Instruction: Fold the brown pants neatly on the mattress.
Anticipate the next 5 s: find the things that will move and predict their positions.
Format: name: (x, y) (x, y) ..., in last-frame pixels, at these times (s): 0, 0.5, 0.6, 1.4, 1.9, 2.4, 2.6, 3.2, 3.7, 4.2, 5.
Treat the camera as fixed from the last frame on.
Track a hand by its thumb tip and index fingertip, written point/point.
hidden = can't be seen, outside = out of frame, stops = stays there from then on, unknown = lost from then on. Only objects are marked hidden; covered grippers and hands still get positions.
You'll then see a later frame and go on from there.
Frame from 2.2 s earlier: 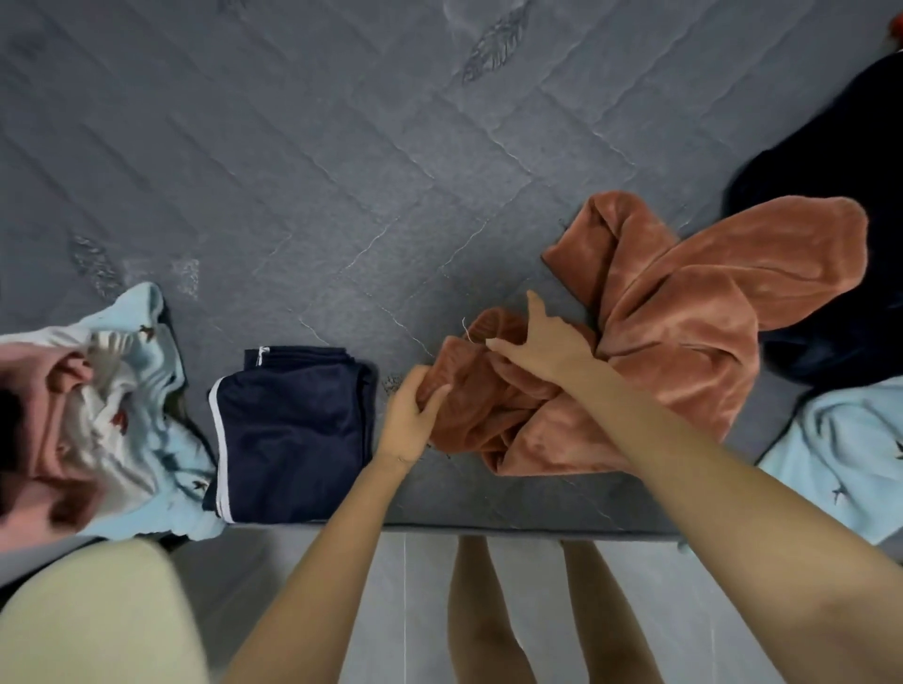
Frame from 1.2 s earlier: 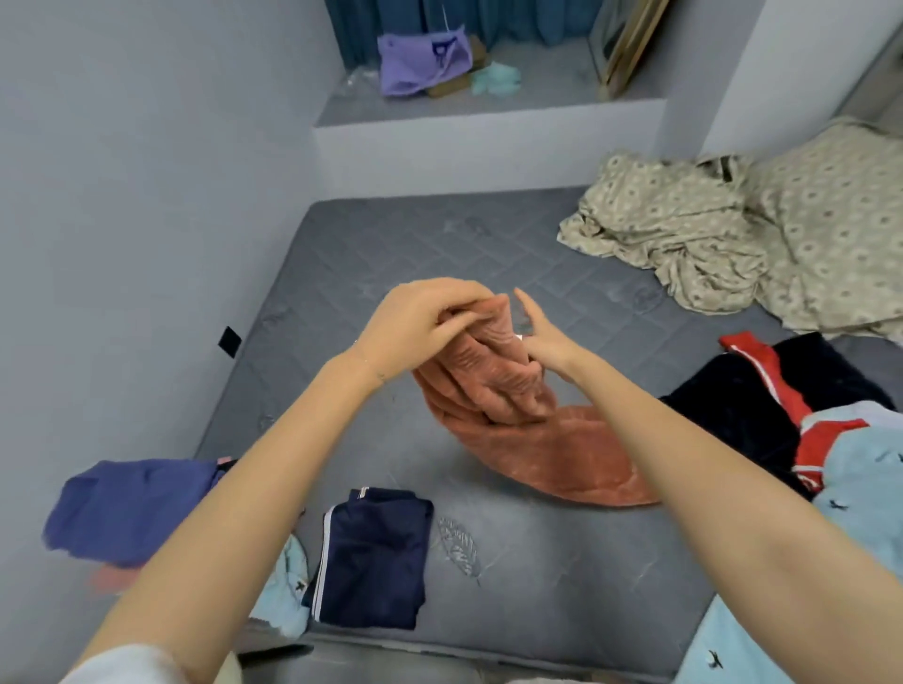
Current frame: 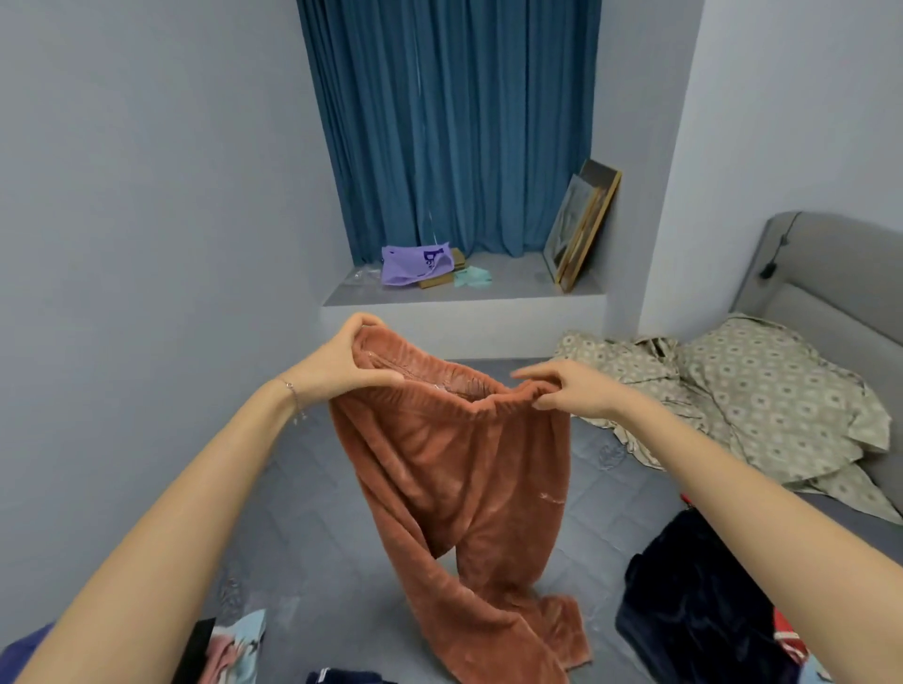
brown fleece pants: (473, 501) (485, 529) (489, 529) (490, 523) (500, 524) (515, 480) (522, 475) (503, 460) (447, 425) (510, 505) outside
left hand: (403, 378)/(389, 334) (402, 424)/(411, 409) (404, 431)/(411, 407) (388, 377)/(383, 372) (406, 389)/(409, 397) (495, 323)/(494, 331) (542, 348)/(549, 331) (484, 307)/(495, 317) (425, 345)/(440, 350) (505, 365)/(503, 383) (602, 642)/(600, 632)
right hand: (537, 408)/(511, 383) (548, 424)/(541, 410) (548, 422)/(532, 399) (576, 402)/(571, 391) (573, 377)/(562, 378) (527, 294)/(519, 331) (541, 281)/(525, 331) (533, 341)/(499, 310) (452, 233)/(444, 250) (627, 330)/(614, 341) (813, 645)/(821, 636)

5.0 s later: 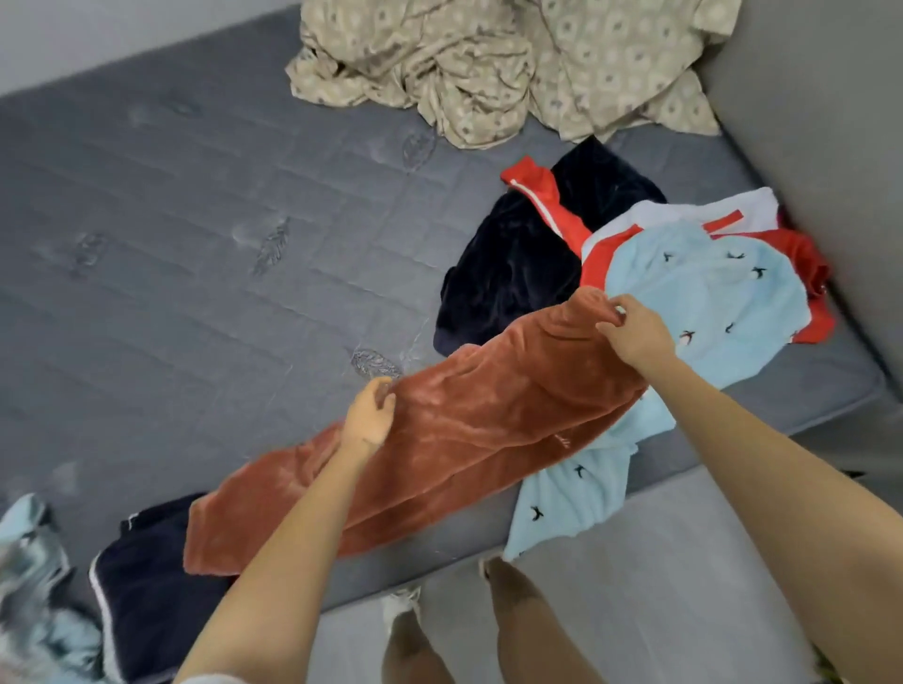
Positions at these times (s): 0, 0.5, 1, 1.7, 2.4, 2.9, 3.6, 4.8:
brown fleece pants: (444, 430) (426, 434) (429, 436) (411, 439) (379, 455) (377, 452) (418, 438) (428, 427)
left hand: (391, 401)/(391, 388) (301, 477)/(279, 455) (218, 545)/(183, 554) (239, 493)/(225, 484) (166, 526)/(169, 545) (262, 506)/(258, 475) (197, 518)/(182, 529) (333, 481)/(320, 444)
right hand: (600, 326)/(610, 310) (461, 416)/(447, 368) (365, 476)/(350, 430) (345, 435)/(349, 442) (335, 455)/(333, 456) (253, 487)/(242, 484) (435, 452)/(457, 458) (422, 449)/(442, 417)

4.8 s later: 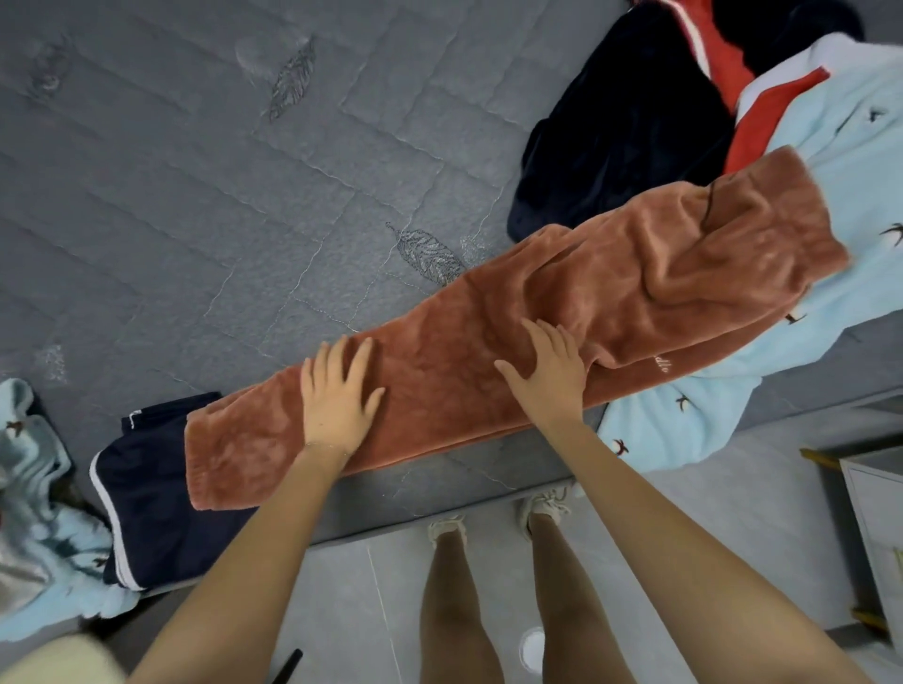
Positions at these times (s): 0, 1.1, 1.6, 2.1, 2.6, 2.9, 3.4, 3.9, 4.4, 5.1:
brown fleece pants: (508, 331) (536, 329) (526, 337) (440, 389) (343, 391) (323, 406) (385, 389) (296, 410) (228, 439) (267, 412)
left hand: (379, 390)/(363, 343) (665, 332)/(667, 329) (658, 333)/(669, 320) (411, 297)/(451, 304) (230, 428)/(213, 417) (205, 449)/(180, 442) (377, 409)/(359, 360) (269, 385)/(288, 375) (181, 424)/(175, 430) (223, 386)/(235, 389)
right hand: (499, 358)/(526, 320) (813, 202)/(812, 200) (753, 229)/(780, 223) (455, 318)/(480, 292) (257, 446)/(256, 418) (374, 404)/(399, 344) (436, 345)/(489, 326) (322, 380)/(341, 340) (229, 422)/(221, 389) (297, 367)/(315, 349)

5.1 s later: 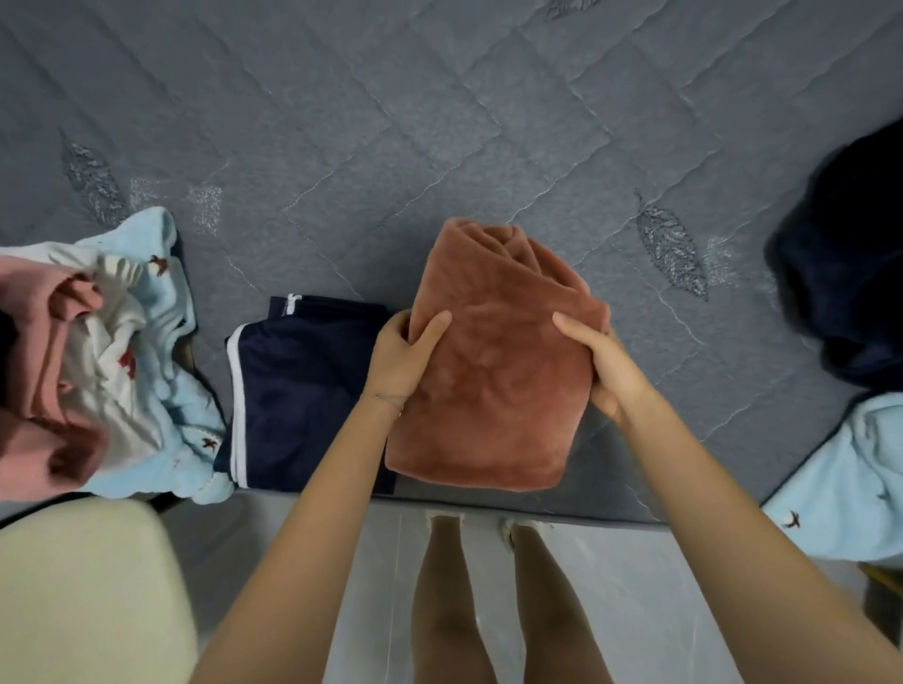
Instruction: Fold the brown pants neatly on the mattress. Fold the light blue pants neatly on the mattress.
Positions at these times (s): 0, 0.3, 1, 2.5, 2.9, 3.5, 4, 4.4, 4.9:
brown fleece pants: (494, 360) (609, 367) (591, 369) (318, 389) (323, 390) (300, 378) stops
left hand: (448, 310)/(441, 316) (613, 296)/(588, 304) (569, 369)/(502, 313) (212, 361)/(224, 352) (240, 370)/(234, 366) (308, 482)/(280, 350) outside unknown
right hand: (549, 322)/(545, 305) (687, 371)/(666, 356) (653, 319)/(711, 277) (355, 379)/(361, 370) (360, 383)/(389, 376) (455, 548)/(540, 427) outside unknown

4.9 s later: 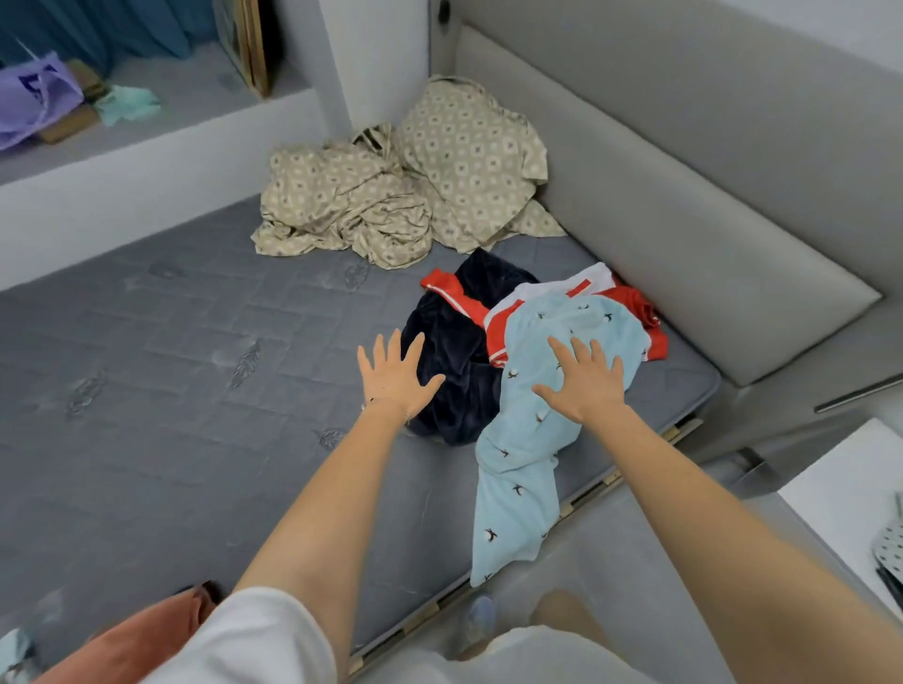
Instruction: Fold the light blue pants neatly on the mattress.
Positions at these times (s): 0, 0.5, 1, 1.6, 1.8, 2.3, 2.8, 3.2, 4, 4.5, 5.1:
light blue patterned pants: (533, 388) (533, 388) (533, 388) (558, 370) (549, 362) (476, 364) (307, 457) (282, 506) (320, 535) (343, 530) (243, 490)
left hand: (442, 372)/(418, 331) (532, 325)/(506, 297) (559, 332)/(527, 320) (534, 316)/(537, 327) (518, 305)/(526, 315) (392, 291)/(405, 306) (156, 386)/(175, 401) (117, 467)/(131, 487) (231, 517)/(233, 502) (320, 466)/(320, 440) (221, 375)/(199, 377)
right hand: (534, 381)/(554, 333) (604, 324)/(617, 291) (594, 334)/(602, 306) (578, 314)/(580, 317) (568, 299)/(576, 309) (453, 261)/(478, 267) (267, 339)/(304, 349) (231, 435)/(253, 444) (312, 486)/(324, 485) (344, 466)/(352, 465) (204, 368)/(225, 362)

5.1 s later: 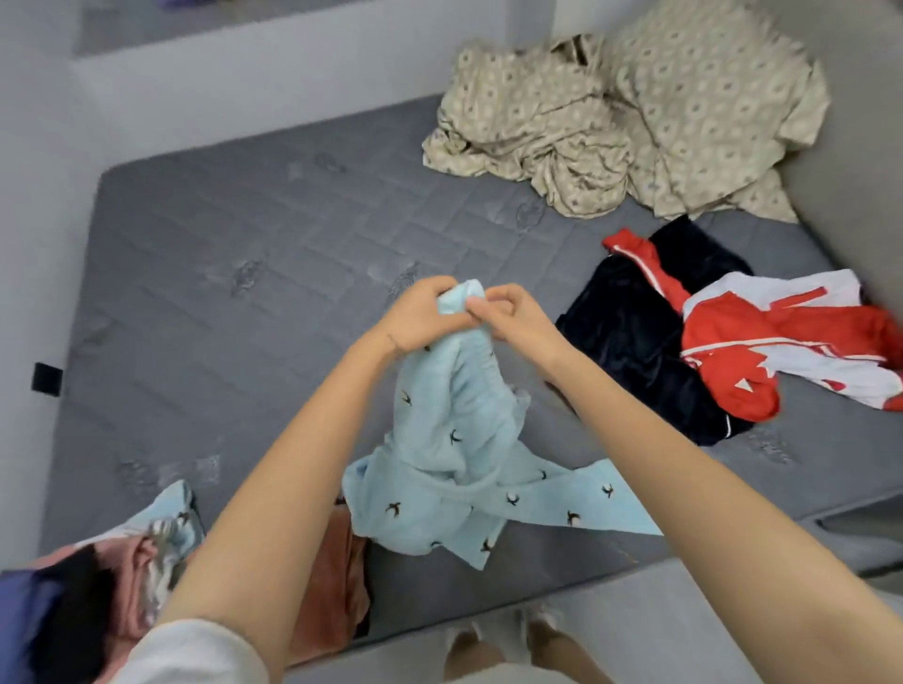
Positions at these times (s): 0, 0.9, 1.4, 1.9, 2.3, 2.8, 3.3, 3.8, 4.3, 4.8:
light blue patterned pants: (451, 444) (231, 348) outside (327, 278) (318, 341) (365, 341) (330, 341) (314, 357) (447, 368) (621, 393)
left hand: (485, 319)/(458, 314) outside unknown
right hand: (465, 305)/(479, 301) (392, 46)/(399, 69) unknown

